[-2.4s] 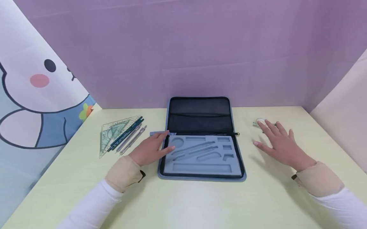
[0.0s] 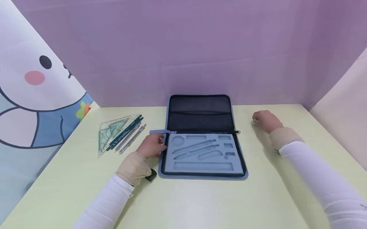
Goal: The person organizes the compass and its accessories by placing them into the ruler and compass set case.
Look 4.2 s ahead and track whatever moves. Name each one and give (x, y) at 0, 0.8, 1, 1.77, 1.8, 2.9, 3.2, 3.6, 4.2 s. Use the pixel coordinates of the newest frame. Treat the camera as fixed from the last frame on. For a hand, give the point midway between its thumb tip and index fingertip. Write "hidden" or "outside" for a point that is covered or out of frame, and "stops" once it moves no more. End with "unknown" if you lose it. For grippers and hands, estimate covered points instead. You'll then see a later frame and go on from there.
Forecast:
small white eraser: (254, 122) (244, 124) (239, 126) (221, 137) (221, 137) (221, 137) stops
right hand: (254, 122) (244, 123) (238, 126) (220, 138) (220, 138) (221, 138) (221, 138) (221, 138) (233, 135)

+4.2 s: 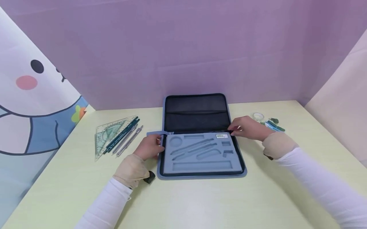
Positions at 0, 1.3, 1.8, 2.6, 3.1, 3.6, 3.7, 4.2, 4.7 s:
green pencil sharpener: hidden (262, 126) (258, 124) (241, 130) (231, 138) (226, 142) stops
right hand: (230, 133) (261, 127) (259, 124) (242, 130) (231, 138) (226, 143) stops

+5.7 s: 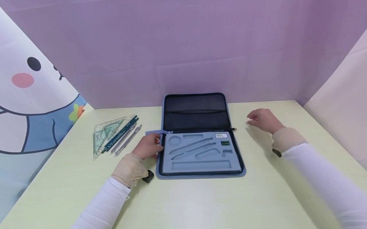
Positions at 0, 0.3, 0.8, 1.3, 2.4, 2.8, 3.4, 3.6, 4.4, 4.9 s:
round white plastic disc: (257, 116) (257, 116) (256, 116) (255, 115) (246, 119) (240, 118) (221, 122) (213, 125) (192, 135) (179, 140)
right hand: (247, 120) (256, 114) (256, 113) (256, 116) (246, 120) (238, 120) (220, 122) (211, 125) (189, 135) (176, 141)

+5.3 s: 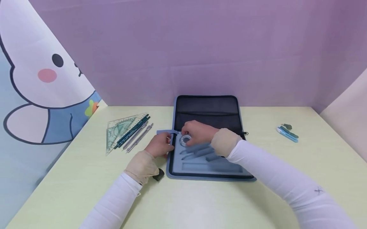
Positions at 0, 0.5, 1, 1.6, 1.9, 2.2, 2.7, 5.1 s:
right hand: (183, 142) (182, 142) (182, 142) (182, 142) (183, 141) (194, 135) (227, 127) (282, 122)

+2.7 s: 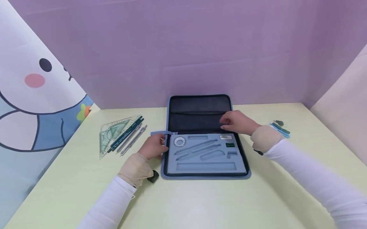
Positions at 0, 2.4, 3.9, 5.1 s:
green L-shaped compass pen adapter: (279, 123) (273, 119) (236, 137) (229, 153)
right hand: (220, 126) (274, 118) (237, 137) (230, 154)

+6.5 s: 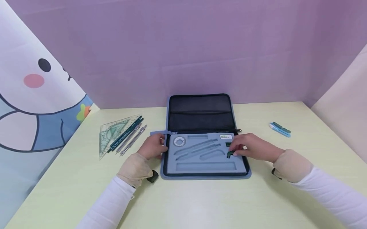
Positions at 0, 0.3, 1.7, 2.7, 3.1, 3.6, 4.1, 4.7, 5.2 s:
small green lead case: (286, 130) (286, 130) (285, 130) (255, 125) (233, 129) (210, 132) (202, 136) stops
right hand: (232, 154) (245, 140) (286, 130) (256, 127) (234, 130) (211, 134) (201, 136) (201, 138) (218, 130)

